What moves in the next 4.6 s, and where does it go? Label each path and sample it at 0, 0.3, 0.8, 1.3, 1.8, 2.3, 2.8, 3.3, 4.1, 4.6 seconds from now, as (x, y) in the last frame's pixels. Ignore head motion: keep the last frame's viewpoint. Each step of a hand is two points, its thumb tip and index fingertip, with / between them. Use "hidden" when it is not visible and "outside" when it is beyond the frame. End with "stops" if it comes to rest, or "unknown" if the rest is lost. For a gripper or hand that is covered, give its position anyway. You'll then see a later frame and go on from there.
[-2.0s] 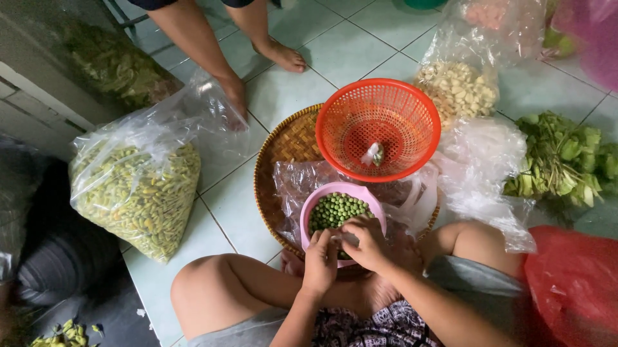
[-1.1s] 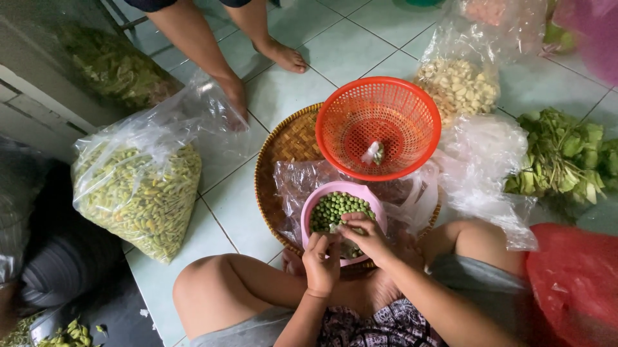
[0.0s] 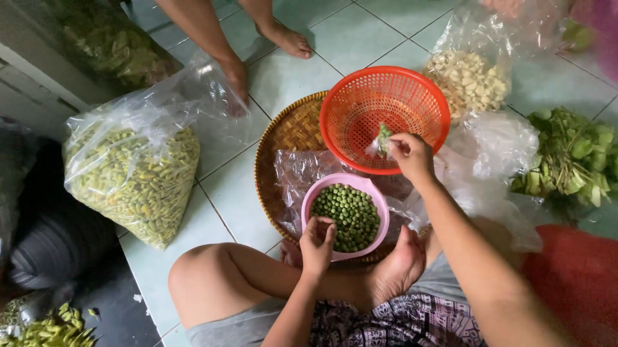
small clear plastic bag: hidden hidden hidden (337, 220) (306, 210) (313, 230) (318, 226) (328, 197) (345, 202) (347, 217)
left hand: (333, 226)/(332, 223) (327, 221)/(325, 216) (335, 226)/(334, 219) (340, 228)/(347, 221) (313, 217)/(318, 215) (317, 220)/(314, 223) (276, 209)/(283, 205) (352, 235)/(337, 218) (329, 235)/(327, 226) (341, 244)/(339, 229)
right hand: (392, 150)/(392, 138) (412, 202)/(410, 182) (459, 187)/(455, 178) (365, 282)/(363, 281) (456, 207)/(462, 200) (399, 221)/(392, 199) (365, 227)/(362, 222) (351, 234)/(336, 208) (346, 232)/(350, 224) (355, 226)/(357, 220)

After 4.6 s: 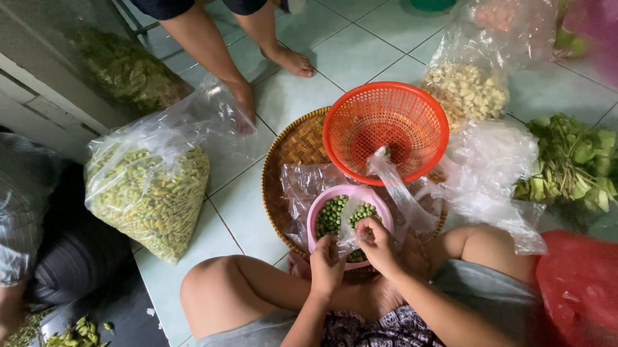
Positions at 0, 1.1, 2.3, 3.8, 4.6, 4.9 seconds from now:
small clear plastic bag: (348, 231) (350, 233) (342, 229) (326, 224) (344, 233) (345, 239)
handful of green peas: hidden hidden hidden hidden (365, 211) (353, 220)
left hand: (343, 258)/(340, 243) (350, 258)/(350, 244) (345, 250)/(344, 237) (330, 238)/(327, 237) (353, 248)/(349, 246) (357, 252)/(354, 249)
right hand: (356, 240)/(358, 233) (366, 236)/(363, 228) (353, 244)/(346, 230) (346, 225)/(347, 229) (365, 191)/(359, 201) (349, 201)/(348, 216)

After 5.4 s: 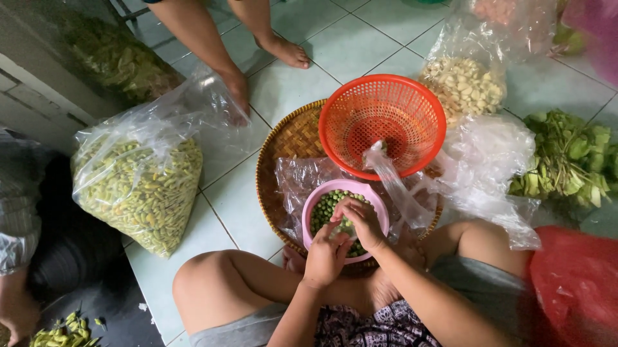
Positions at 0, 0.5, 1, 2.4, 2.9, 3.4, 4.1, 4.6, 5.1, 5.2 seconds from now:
small clear plastic bag: (340, 232) (323, 218) (324, 217) (332, 222) (334, 225) (354, 240) (358, 239) (354, 254) (336, 226) (339, 220)
left hand: (352, 243)/(348, 240) (327, 224)/(327, 226) (331, 228)/(329, 228) (344, 235)/(342, 231) (341, 237)/(327, 218) (350, 269)/(356, 267) (348, 263)/(351, 270) (350, 269)/(358, 257) (339, 238)/(328, 226) (331, 232)/(335, 231)
right hand: (342, 207)/(337, 219) (341, 244)/(342, 229) (344, 239)/(347, 240) (335, 221)/(323, 219) (340, 233)/(331, 216) (384, 210)/(384, 204) (441, 167)/(431, 152) (355, 269)/(348, 240) (366, 220)/(369, 228) (348, 231)/(351, 234)

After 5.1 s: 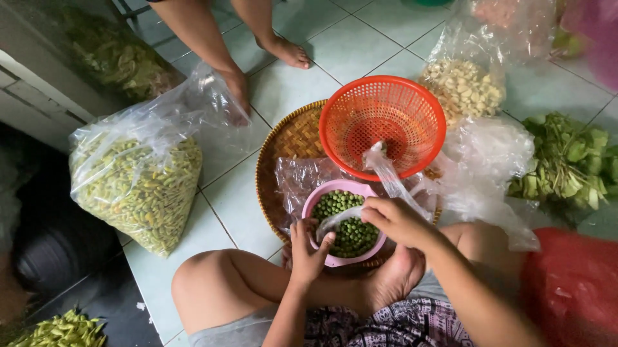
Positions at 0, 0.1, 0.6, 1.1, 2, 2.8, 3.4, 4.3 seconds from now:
small clear plastic bag: (333, 224) (336, 218) (327, 231) (340, 236) (340, 237) (336, 234) (337, 236) (396, 151)
left hand: (336, 236)/(325, 224) (328, 230)/(332, 229) (329, 232)/(322, 237) (331, 241)/(330, 233) (338, 242)/(339, 233) (328, 240)/(328, 231) (334, 244)/(336, 236) (327, 234)/(325, 228)
right hand: (363, 217)/(366, 225) (345, 229)/(348, 232) (352, 241)/(350, 236) (343, 227)/(342, 226) (342, 231)/(340, 225) (338, 238)/(332, 230) (342, 236)/(339, 223) (411, 156)/(415, 145)

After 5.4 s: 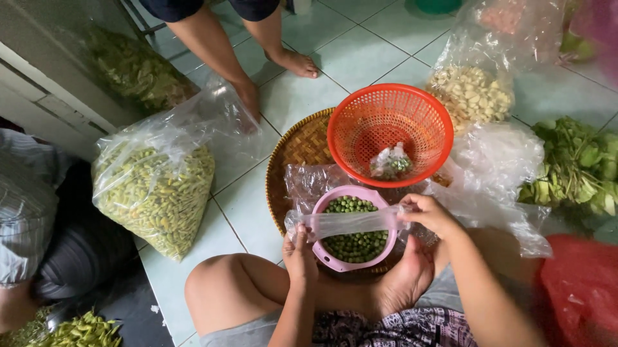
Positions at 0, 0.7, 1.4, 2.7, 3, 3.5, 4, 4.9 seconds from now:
small clear plastic bag: (350, 223) (359, 204) (346, 214) (351, 239) (352, 238) (346, 235) (332, 236) (355, 234)
left hand: (301, 230)/(303, 225) (307, 229)/(293, 224) (330, 244)/(332, 232) (345, 252)/(347, 239) (353, 250)/(353, 245) (345, 249)/(342, 237) (322, 244)/(321, 234) (358, 257)/(355, 247)
right hand: (400, 217)/(398, 209) (402, 197)/(411, 200) (353, 242)/(352, 238) (360, 238)/(356, 226) (365, 232)/(361, 227) (358, 238)/(351, 226) (347, 243)/(342, 237) (374, 238)/(363, 235)

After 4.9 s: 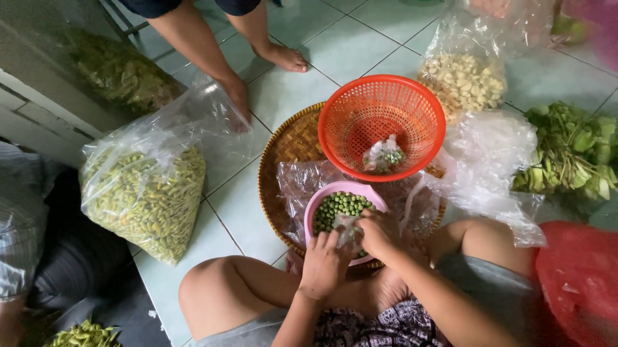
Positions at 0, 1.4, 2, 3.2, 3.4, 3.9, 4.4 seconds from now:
small clear plastic bag: (347, 229) (320, 218) (338, 227) stops
handful of green peas: hidden (344, 236) (363, 213) (356, 211) stops
left hand: (350, 253)/(346, 242) (322, 235)/(321, 232) (335, 245)/(340, 236) (350, 250)/(352, 243) stops
right hand: (366, 232)/(355, 229) (345, 237)/(347, 234) (359, 197)/(356, 205) (362, 191)/(355, 203) (363, 192)/(357, 205) (363, 196)/(359, 206) (358, 198)/(355, 212)

